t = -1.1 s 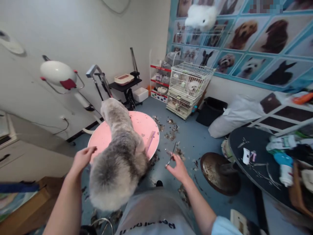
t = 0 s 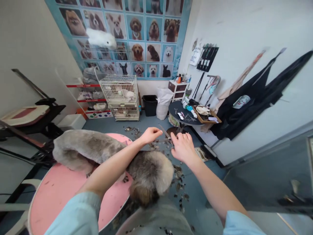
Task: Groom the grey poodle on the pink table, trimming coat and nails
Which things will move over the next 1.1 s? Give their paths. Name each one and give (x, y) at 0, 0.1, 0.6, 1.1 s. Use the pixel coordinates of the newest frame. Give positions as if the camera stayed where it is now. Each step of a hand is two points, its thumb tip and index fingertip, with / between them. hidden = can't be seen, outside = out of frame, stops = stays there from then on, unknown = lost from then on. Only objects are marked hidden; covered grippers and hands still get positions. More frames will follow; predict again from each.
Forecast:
metal grooming scissors: (168, 136) (166, 133) (154, 125) (149, 123)
left hand: (164, 134)/(162, 137) (164, 132)/(160, 137) (147, 124)/(145, 128) (139, 121)/(138, 126)
right hand: (174, 147)/(172, 133) (172, 143)/(170, 130) (159, 132)/(156, 122) (153, 128)/(150, 120)

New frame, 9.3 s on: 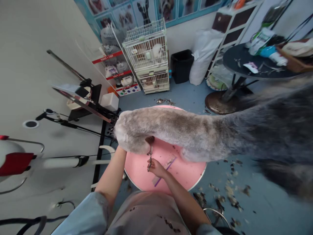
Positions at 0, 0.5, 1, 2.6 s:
metal grooming scissors: (150, 157) (155, 173) hidden (179, 167)
grey poodle: hidden (178, 125) (170, 127) (176, 124)
right hand: (146, 169)/(147, 162) (156, 173)/(158, 173) unknown

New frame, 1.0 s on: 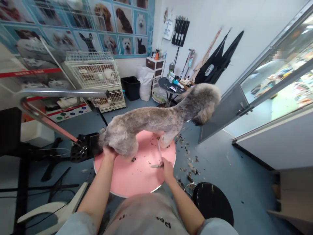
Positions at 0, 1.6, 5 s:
metal grooming scissors: hidden (165, 146) (160, 150)

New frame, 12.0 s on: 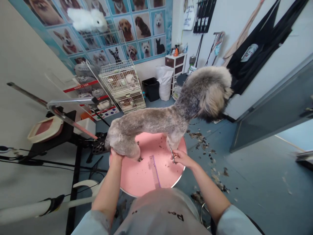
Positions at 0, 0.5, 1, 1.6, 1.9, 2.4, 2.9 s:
metal grooming scissors: (172, 151) (172, 151) (154, 173) (152, 179) (152, 178) (134, 157) (122, 167)
purple grooming comb: (155, 172) (155, 172) (155, 172) (149, 169) (143, 171) (117, 154) (102, 159)
grey poodle: (154, 122) (153, 122) (152, 121) (152, 124) (152, 122) (149, 121) (147, 120)
right hand: (174, 161)/(170, 156) (174, 159)/(171, 154) (159, 179)/(160, 177) (159, 181)/(159, 175) (157, 181)/(156, 180) (139, 149)/(141, 150) (129, 165)/(128, 164)

